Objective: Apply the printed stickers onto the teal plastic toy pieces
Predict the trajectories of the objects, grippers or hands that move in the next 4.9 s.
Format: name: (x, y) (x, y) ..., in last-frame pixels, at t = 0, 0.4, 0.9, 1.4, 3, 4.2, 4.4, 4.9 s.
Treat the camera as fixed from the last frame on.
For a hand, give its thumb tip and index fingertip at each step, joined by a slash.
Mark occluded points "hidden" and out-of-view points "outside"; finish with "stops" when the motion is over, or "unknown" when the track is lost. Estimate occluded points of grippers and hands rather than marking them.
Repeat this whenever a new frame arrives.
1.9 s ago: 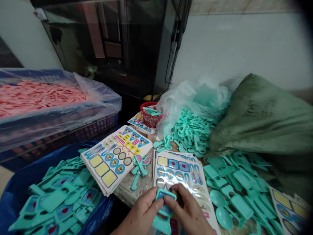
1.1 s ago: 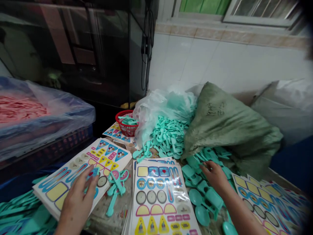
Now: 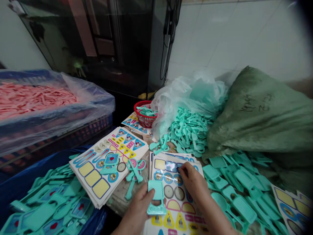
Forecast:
teal plastic toy mirror piece: (156, 197) (156, 197) (157, 199) (158, 200) (159, 208) (108, 159) stops
blue sticker with red heart: (171, 166) (170, 166) (188, 156) (160, 195) (158, 198) (109, 153) stops
left hand: (157, 189)/(158, 187) (157, 188)/(157, 186) (158, 190)/(159, 187) (142, 184)/(157, 179) (150, 195)/(157, 185) (108, 154)/(107, 149) (107, 155)/(103, 149) (163, 211)/(158, 176)
right hand: (181, 170)/(182, 173) (177, 169)/(183, 173) (192, 163)/(196, 172) (168, 197)/(176, 205) (167, 199)/(174, 207) (224, 165)/(226, 169) (222, 162)/(224, 167) (201, 214)/(192, 200)

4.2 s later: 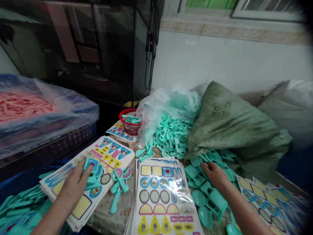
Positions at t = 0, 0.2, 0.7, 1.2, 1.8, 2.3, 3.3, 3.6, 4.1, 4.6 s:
teal plastic toy mirror piece: hidden hidden (174, 220) (148, 216) (146, 212) (146, 212) (148, 215) (144, 206) (144, 210) (145, 211)
blue sticker with red heart: (168, 172) (168, 172) (168, 172) (168, 172) (168, 172) (168, 172) (176, 164) (153, 193) (145, 198) (144, 200)
left hand: (91, 166)/(90, 161) (90, 167)/(85, 162) (148, 215)/(142, 181) (148, 198)/(148, 199) (148, 196)/(147, 199) (149, 196)/(148, 199) (150, 200)/(150, 201) (137, 190)/(143, 187) (134, 193)/(140, 195) (135, 196)/(143, 192)
right hand: (201, 164)/(203, 168) (200, 161)/(202, 166) (182, 211)/(175, 200) (177, 173)/(176, 176) (176, 176)/(177, 180) (177, 176)/(178, 180) (182, 169)/(187, 178) (161, 196)/(166, 203) (153, 201)/(160, 206) (152, 203)/(159, 209)

